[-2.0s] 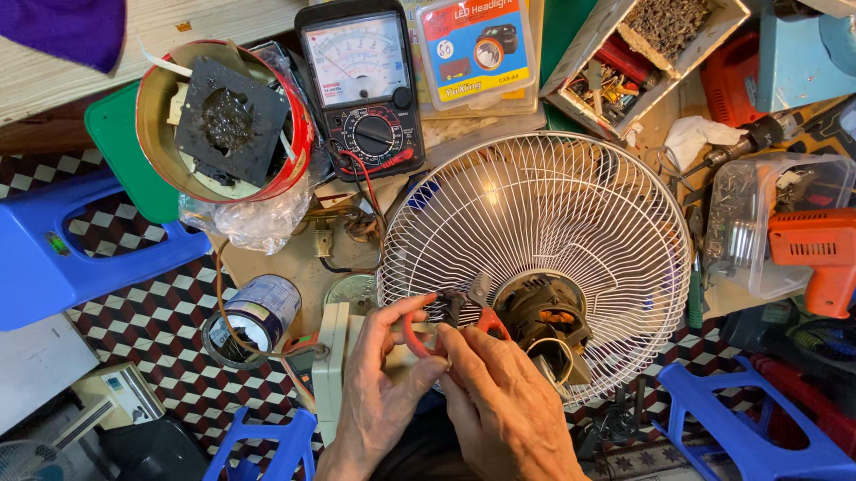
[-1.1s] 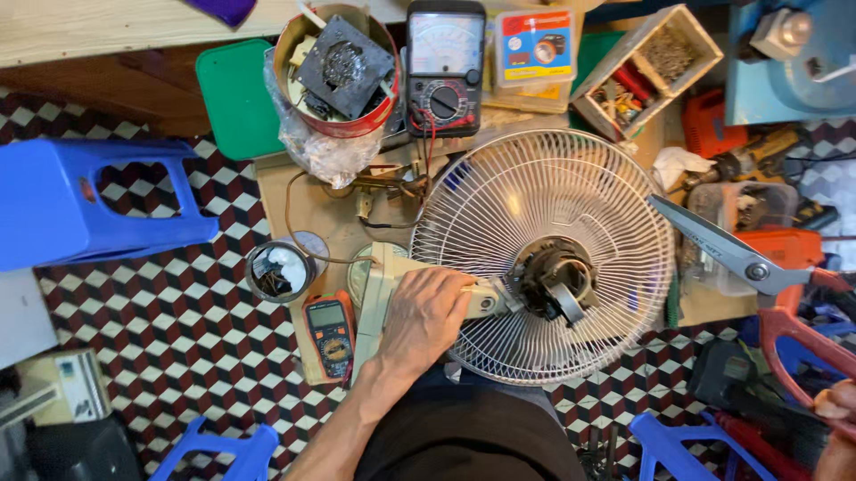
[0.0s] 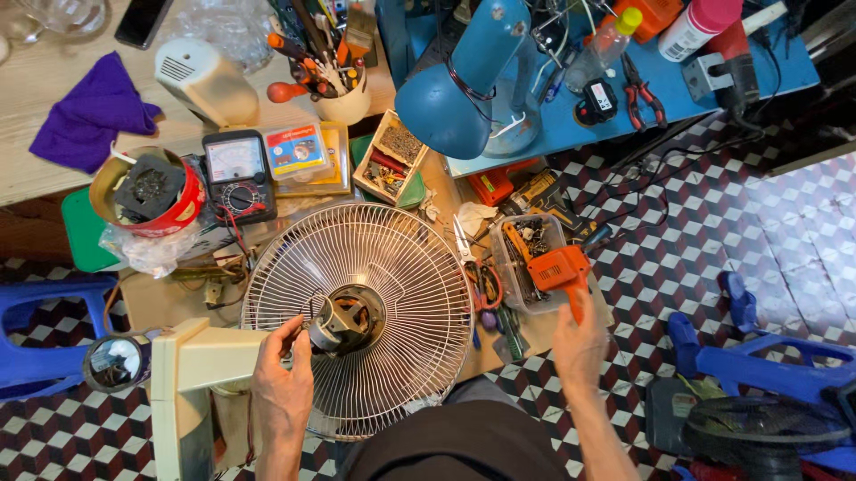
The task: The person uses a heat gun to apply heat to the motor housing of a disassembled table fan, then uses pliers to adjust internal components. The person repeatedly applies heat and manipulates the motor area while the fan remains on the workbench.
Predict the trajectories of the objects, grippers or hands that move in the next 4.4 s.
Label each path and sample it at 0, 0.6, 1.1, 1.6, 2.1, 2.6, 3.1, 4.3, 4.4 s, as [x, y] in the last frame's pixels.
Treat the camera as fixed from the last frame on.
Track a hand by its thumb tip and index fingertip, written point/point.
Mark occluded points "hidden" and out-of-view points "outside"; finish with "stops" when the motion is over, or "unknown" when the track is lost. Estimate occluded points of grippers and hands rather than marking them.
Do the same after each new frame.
orange soldering gun: [559, 271] [557, 259] [604, 247] [513, 278] [535, 284] [561, 252] [566, 265] [561, 276] [569, 278]
cream table fan with wire grille: [341, 323] [342, 314] [336, 308] [339, 306] [342, 312] stops
left hand: [302, 335]/[296, 321] [307, 339]/[296, 321] [289, 313]/[289, 298] [300, 287]/[303, 288] [299, 292]/[308, 295] [295, 291]/[305, 290] [268, 296]/[281, 292] [317, 309]/[318, 296] [319, 310]/[320, 297]
right hand: [557, 301]/[573, 283] [559, 281]/[587, 256] [551, 279]/[553, 256] [468, 310]/[464, 300] [491, 306]/[484, 294] [519, 270]/[527, 250] [526, 283]/[533, 267] [577, 308]/[540, 317] [588, 309]/[553, 323]

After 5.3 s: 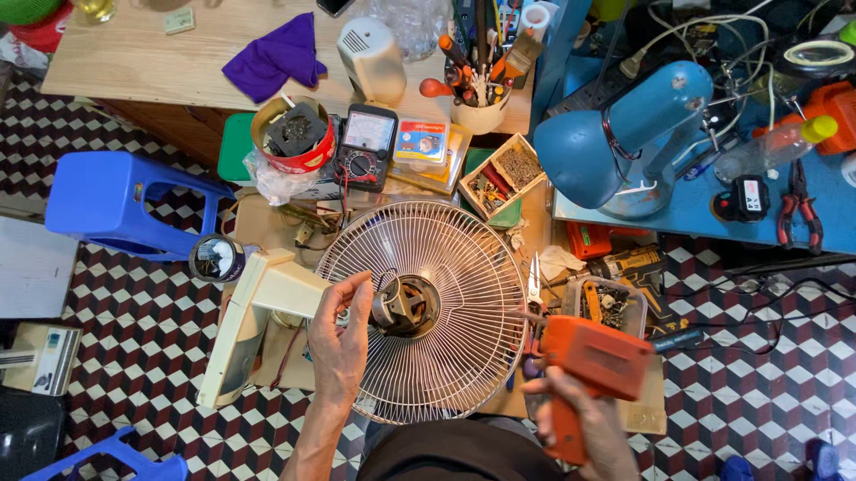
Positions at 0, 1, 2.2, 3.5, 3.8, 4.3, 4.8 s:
orange soldering gun: [593, 363] [557, 246] [536, 210] [543, 227] [558, 238] [558, 233] [555, 254]
left hand: [364, 291]/[367, 280] [394, 241]/[396, 233] [429, 230]/[429, 225] [418, 241]/[421, 233] [419, 246]/[422, 239] [406, 245]/[409, 237] [393, 250]/[396, 243]
right hand: [558, 374]/[544, 365] [527, 261]/[540, 251] [509, 214]/[526, 204] [514, 235]/[530, 222] [522, 242]/[533, 240] [520, 234]/[537, 231] [526, 263]/[542, 251]

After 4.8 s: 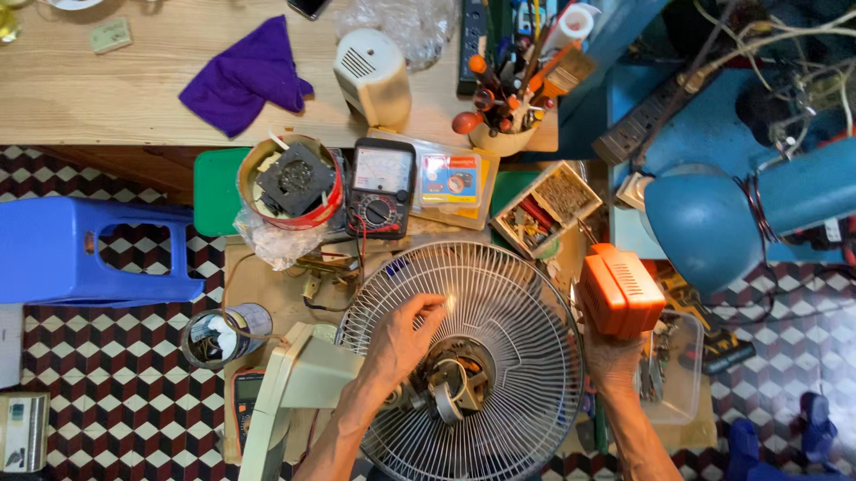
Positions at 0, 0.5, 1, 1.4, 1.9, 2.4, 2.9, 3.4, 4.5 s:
orange soldering gun: [619, 294] [750, 460] [844, 454] outside [806, 462] [756, 410] [721, 383] [770, 400] [636, 452]
left hand: [442, 314]/[439, 301] [431, 339]/[433, 331] [547, 401]/[546, 381] [599, 415]/[596, 409] [618, 430]/[611, 401] [632, 384]/[626, 386] [580, 372]/[576, 359] [563, 438]/[561, 428] [409, 399]/[408, 383]
right hand: [585, 306]/[603, 291] [720, 457]/[746, 442] [788, 440]/[822, 416] [794, 451]/[812, 433] [756, 456]/[762, 443] [725, 432]/[757, 403] [648, 376]/[662, 345] [714, 407]/[727, 383] [596, 468]/[599, 442]

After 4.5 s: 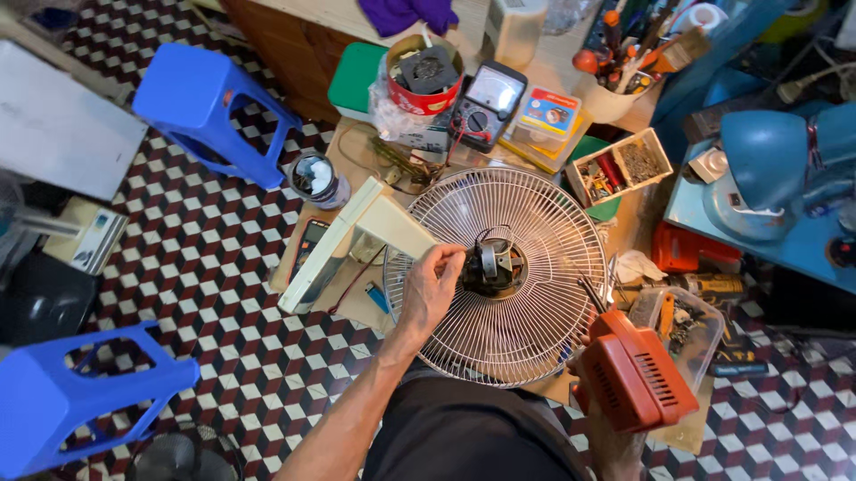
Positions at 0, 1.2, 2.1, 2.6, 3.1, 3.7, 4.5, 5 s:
orange soldering gun: [634, 375] [628, 334] [625, 360] [626, 388] outside [708, 388] [696, 376] [696, 376]
left hand: [460, 257]/[460, 251] [500, 248]/[500, 249] [502, 256]/[501, 253] [492, 257]/[494, 259] [488, 259]/[491, 259] [403, 249]/[398, 231] [396, 231]/[388, 242] [398, 254]/[397, 253]
right hand: [593, 378]/[602, 363] [585, 323]/[581, 323] [584, 347]/[582, 341] [589, 368]/[586, 364] outside [699, 409]/[747, 407] [609, 294]/[612, 301] [616, 287]/[602, 298]

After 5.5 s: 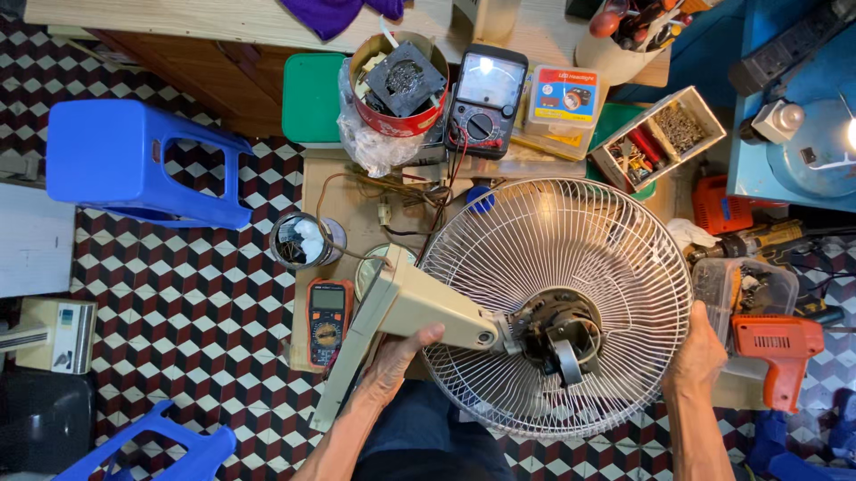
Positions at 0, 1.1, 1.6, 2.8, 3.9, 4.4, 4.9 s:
blue spool of solder wire: [479, 199] [479, 199] [479, 199] [479, 199] [467, 200] [632, 283] [668, 308]
left hand: [435, 335]/[431, 320] [477, 197]/[490, 190] [479, 192]/[482, 195] [474, 214]/[489, 198] [458, 210]/[464, 191] [640, 303]/[637, 268] [690, 322]/[667, 284]
right hand: [699, 301]/[675, 302] [635, 274]/[645, 263] [628, 308]/[629, 298] [601, 363]/[602, 351] [614, 344]/[612, 331] [658, 256]/[634, 243] [697, 271]/[674, 262]

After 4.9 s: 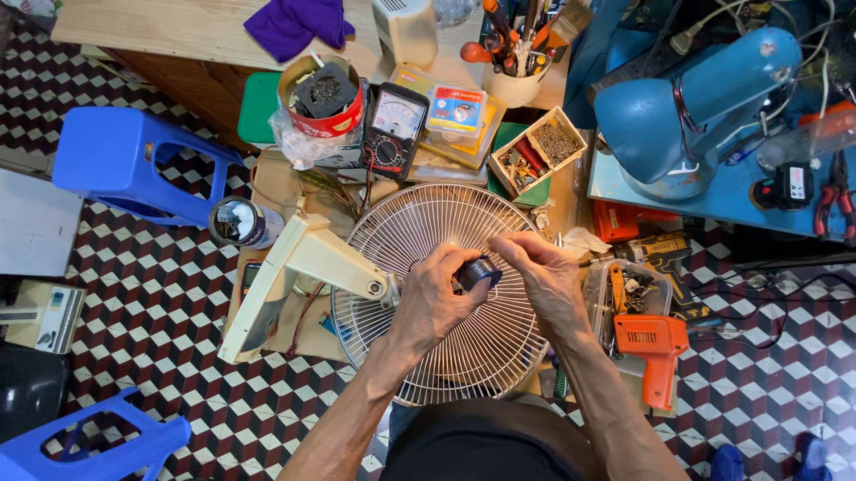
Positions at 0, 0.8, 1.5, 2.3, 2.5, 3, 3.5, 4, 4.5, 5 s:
orange soldering gun: [653, 343] [653, 343] [654, 343] [668, 310] [670, 277] [690, 280] [688, 284] stops
blue spool of solder wire: [477, 274] [499, 290] [516, 303] hidden hidden hidden hidden hidden hidden hidden
left hand: [490, 285]/[481, 255] [565, 328]/[572, 326] [516, 259]/[521, 260] [521, 206]/[519, 205] [542, 210]/[541, 209] [573, 215]/[569, 216] [572, 220]/[569, 222] [571, 218]/[568, 220] stops
right hand: [503, 246]/[495, 241] [623, 305]/[602, 306] [644, 375]/[689, 358] [609, 301]/[617, 282] [615, 274]/[623, 263] [636, 273]/[635, 270] [633, 278]/[628, 271] stops

